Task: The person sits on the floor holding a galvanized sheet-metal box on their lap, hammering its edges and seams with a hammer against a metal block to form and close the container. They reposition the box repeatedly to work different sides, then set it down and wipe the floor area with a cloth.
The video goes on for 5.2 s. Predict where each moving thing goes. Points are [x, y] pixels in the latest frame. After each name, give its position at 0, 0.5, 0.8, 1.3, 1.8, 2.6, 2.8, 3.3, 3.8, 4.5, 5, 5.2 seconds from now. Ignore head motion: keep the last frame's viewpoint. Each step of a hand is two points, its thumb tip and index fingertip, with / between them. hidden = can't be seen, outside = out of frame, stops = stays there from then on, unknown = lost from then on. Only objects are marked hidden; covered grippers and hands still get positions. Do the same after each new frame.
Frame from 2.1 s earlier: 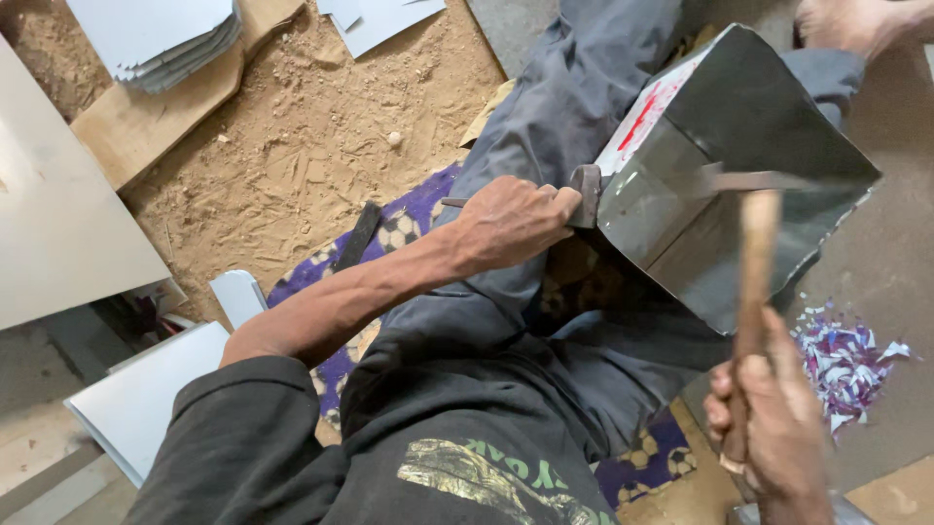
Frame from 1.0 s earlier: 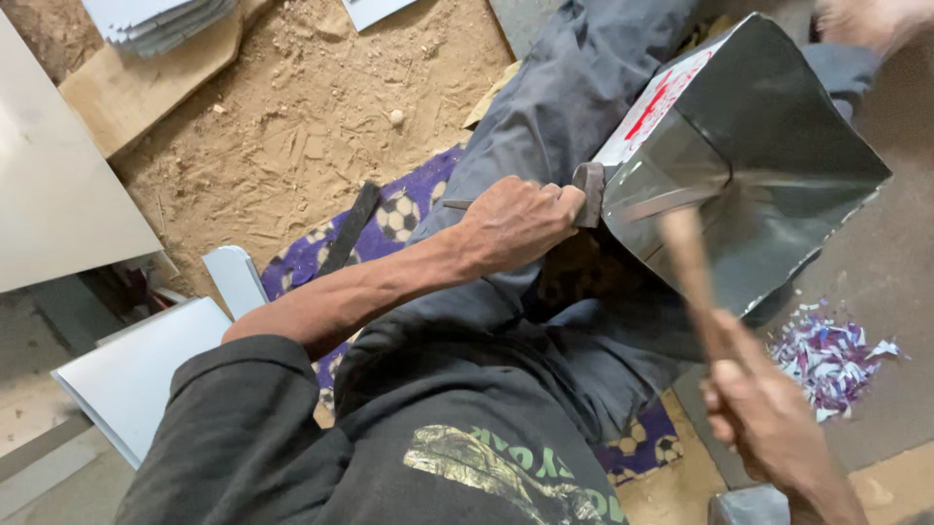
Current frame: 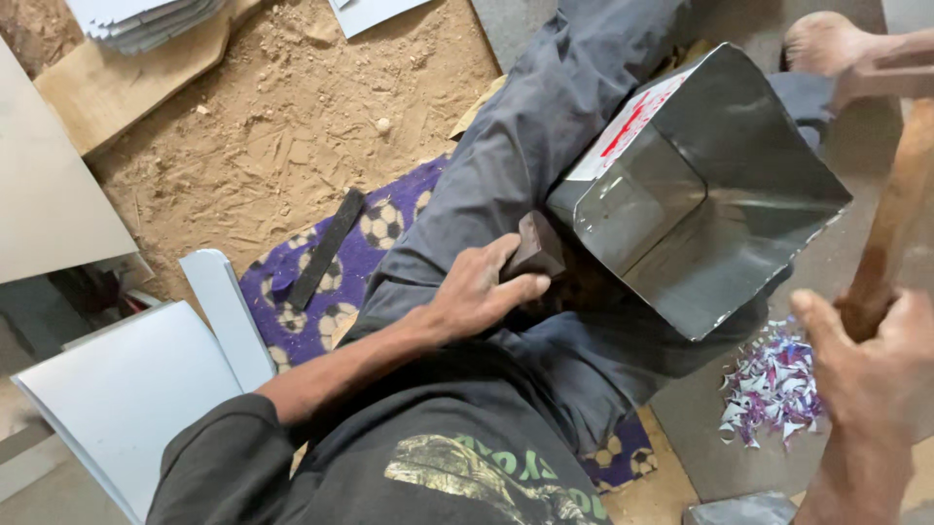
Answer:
galvanized sheet-metal box: [700, 190] [694, 185] [723, 143] [700, 180] [688, 182] stops
wooden-handled hammer: [897, 197] [809, 37] [879, 62] [847, 230] [808, 277] [787, 407] [684, 374] [806, 374] [677, 356] [678, 332] [870, 387] [742, 343]
dark metal block: [536, 248] [565, 248] [563, 118] [511, 223] [519, 264] [589, 296] [586, 298] [590, 294] [583, 286] [580, 261] [589, 256] [587, 255]
left hand: [542, 282]/[521, 267] [566, 281]/[558, 273] [561, 158]/[559, 140] [513, 259]/[509, 248] [518, 302]/[495, 279] [584, 338]/[565, 318] [582, 335]/[564, 317] [583, 330]/[564, 311] [586, 319]/[566, 300] [581, 302]/[563, 281] [585, 293]/[568, 274] [583, 293]/[567, 275]
right hand: [791, 285]/[842, 299] [790, 145]/[839, 137] [810, 174]/[851, 169] [731, 285]/[758, 285] [702, 337]/[721, 347] [738, 457]/[736, 436] [685, 444]/[688, 417] [762, 432]/[754, 404] [690, 421]/[683, 395] [696, 401]/[689, 381] [796, 419]/[796, 399] [722, 415]/[746, 389]

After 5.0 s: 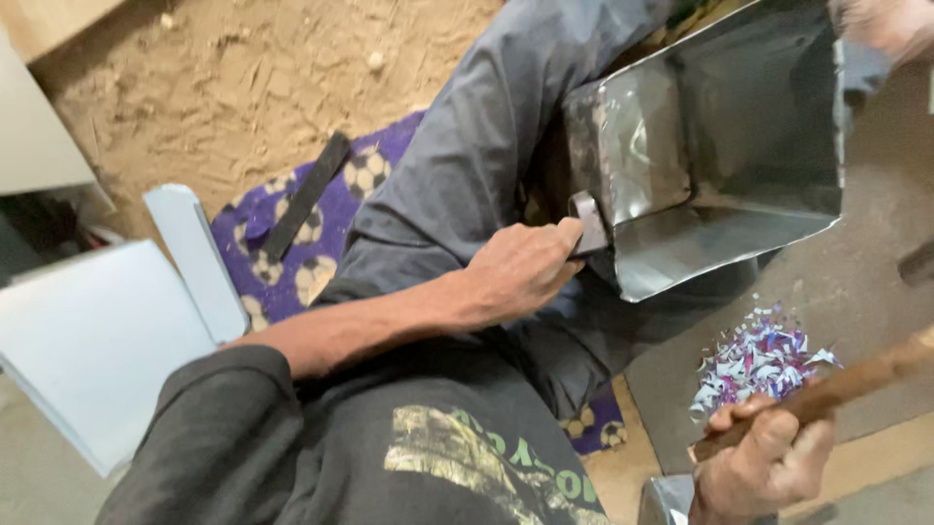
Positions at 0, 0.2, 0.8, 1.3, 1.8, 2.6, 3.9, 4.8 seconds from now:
wooden-handled hammer: [854, 382] [731, 328] [833, 386] [689, 305] [802, 309] [674, 265] [689, 249] [783, 236]
dark metal block: [587, 225] [584, 224] [590, 227] [585, 220] [587, 201] [587, 178] [570, 165] [579, 137]
left hand: [577, 264]/[562, 242] [575, 263]/[561, 243] [576, 264]/[567, 250] [574, 255]/[563, 240] [578, 241]/[566, 222] [574, 219]/[560, 203] [565, 210]/[544, 188] [569, 185]/[555, 165]
right hand: [774, 407]/[776, 387] [700, 397]/[727, 373] [734, 405]/[739, 388] [674, 377]/[695, 350] [732, 364]/[733, 339] [662, 353]/[691, 314] [673, 348]/[718, 311] [712, 322]/[749, 285]

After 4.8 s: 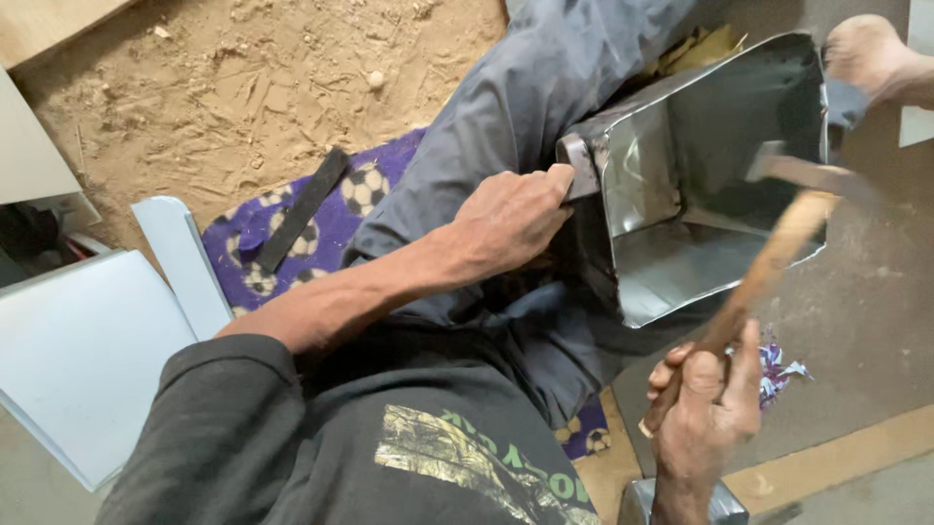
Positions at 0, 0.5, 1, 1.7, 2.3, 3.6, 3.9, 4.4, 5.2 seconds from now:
wooden-handled hammer: [766, 270] [648, 252] [786, 244] [770, 243] [681, 246] [665, 260] [680, 266] [761, 292] [787, 352]
dark metal block: [576, 166] [572, 153] [577, 150] [582, 153] [575, 146] [579, 160] [592, 184] [591, 229] [596, 272]
left hand: [565, 212]/[553, 192] [551, 192]/[542, 180] [554, 186]/[548, 177] [548, 190]/[552, 179] [550, 180]/[553, 168] [550, 199]/[554, 188] [556, 226]/[561, 214] [558, 261]/[562, 248] [562, 309]/[570, 297]
right hand: [699, 348]/[733, 313] [641, 342]/[663, 299] [711, 337]/[758, 298] [737, 323]/[754, 281] [681, 329]/[695, 285] [676, 344]/[686, 298] [688, 351]/[699, 304] [734, 363]/[749, 323] [755, 418]/[777, 379]

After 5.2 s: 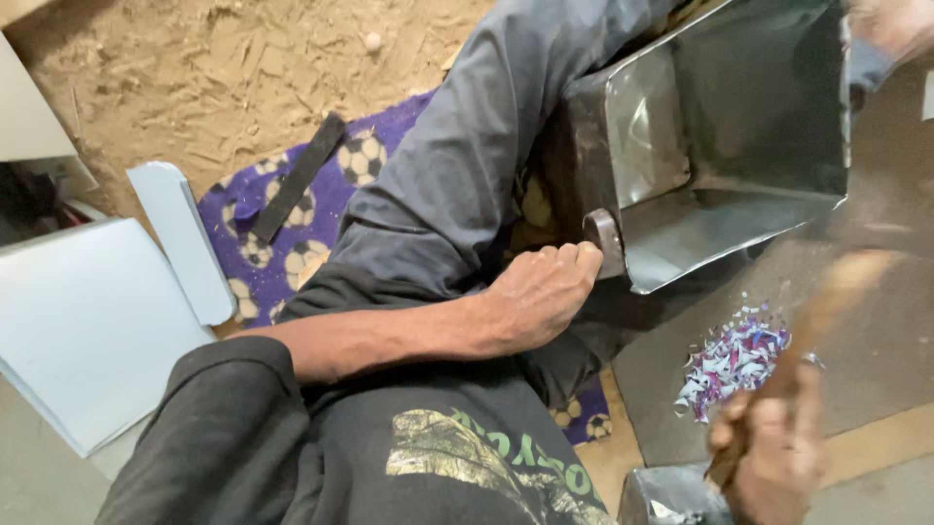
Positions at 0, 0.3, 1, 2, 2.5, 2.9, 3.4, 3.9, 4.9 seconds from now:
galvanized sheet-metal box: [709, 139] [709, 139] [709, 139] [709, 139] [715, 134] [706, 132] [703, 135] [699, 117] [699, 117]
wooden-handled hammer: [810, 332] [839, 358] [833, 359] [834, 235] outside outside [912, 185] [758, 298] [743, 263]
dark metal block: [604, 244] [607, 258] [612, 270] [599, 164] [555, 200] [575, 185] [546, 48] [519, 214] [531, 189]
left hand: [567, 283]/[576, 269] [572, 303]/[580, 284] [579, 307]/[582, 293] [584, 216]/[573, 196] [556, 237]/[536, 218] [572, 225]/[552, 209] [539, 104]/[514, 77] [518, 256]/[490, 237] [528, 232]/[510, 211]
right hand: [772, 401]/[797, 362] [788, 423]/[801, 382] [778, 421]/[807, 381] [792, 325]/[812, 281] [853, 203]/[890, 204] [857, 143]/[916, 135] [796, 253]/[826, 264] [720, 359]/[739, 345] [669, 337]/[714, 292]

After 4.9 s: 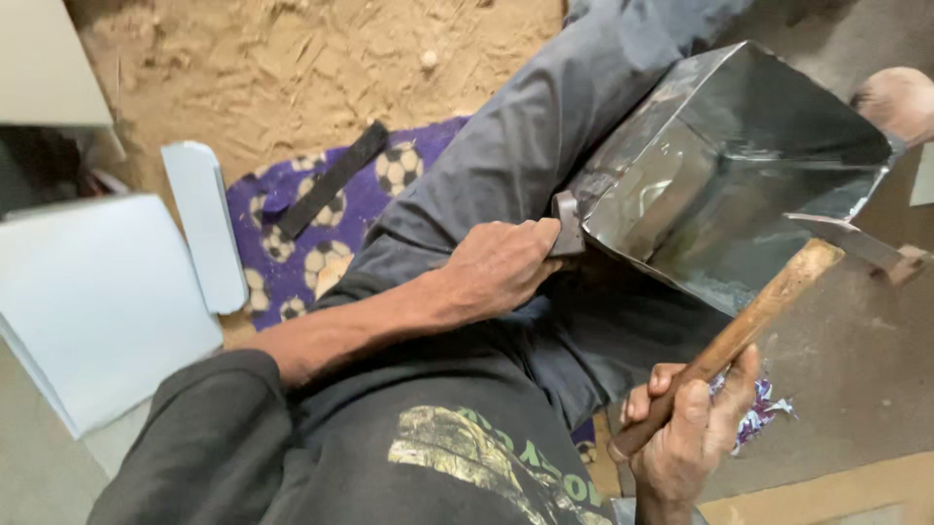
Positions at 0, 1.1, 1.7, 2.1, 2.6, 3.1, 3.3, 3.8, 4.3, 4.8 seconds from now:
galvanized sheet-metal box: [730, 175] [730, 175] [730, 175] [730, 175] [730, 175] [730, 175] [730, 175] [730, 175] [728, 182] [655, 199]
wooden-handled hammer: [752, 321] [789, 361] [614, 310] [636, 315] [704, 354] [703, 387] [770, 386] [588, 497] outside outside
dark metal block: [565, 225] [573, 222] [573, 211] [576, 206] [580, 207] [615, 307] [706, 460] [560, 468] [518, 523] outside
left hand: [557, 264]/[542, 242] [556, 261]/[543, 243] [537, 236]/[540, 226] [538, 232]/[539, 221] [542, 225]/[541, 218] [599, 352]/[579, 319] [668, 511]/[655, 451] [607, 335]/[587, 344] [677, 235]/[640, 280] [675, 202]/[641, 238]
right hand: [678, 381]/[720, 343] [704, 407]/[746, 373] [600, 384]/[639, 350] [605, 385]/[643, 347] [625, 393]/[673, 360] [621, 397]/[640, 387] [650, 438]/[629, 402] [550, 456]/[565, 468] [520, 488]/[530, 496] outside

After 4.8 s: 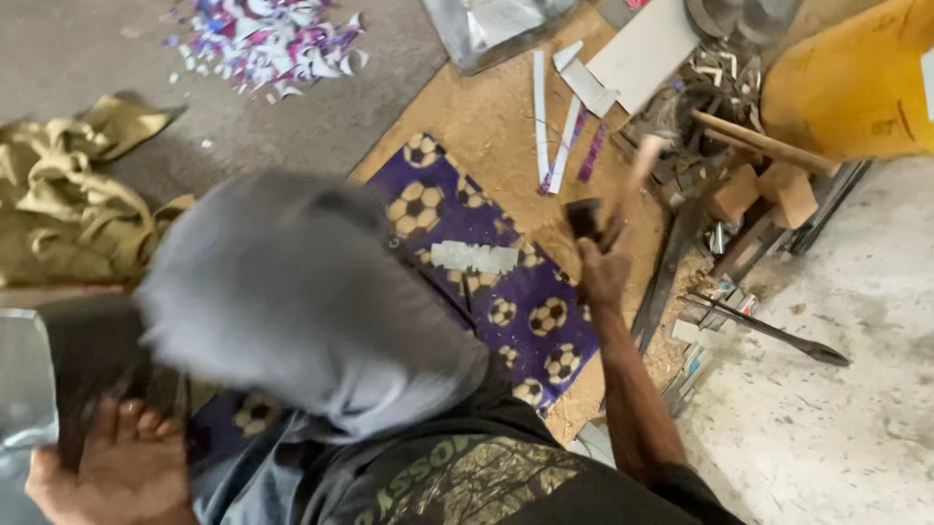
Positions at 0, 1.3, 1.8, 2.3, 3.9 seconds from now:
galvanized sheet-metal box: [66, 386] outside outside outside hidden
olive-yellow cloth: [80, 197] [80, 197] [80, 197] [80, 197] [93, 169]
left hand: [13, 435]/[103, 386] outside unknown
right hand: [592, 208]/[627, 191] [478, 220]/[506, 210] [342, 230]/[337, 200] [237, 226]/[220, 175] outside

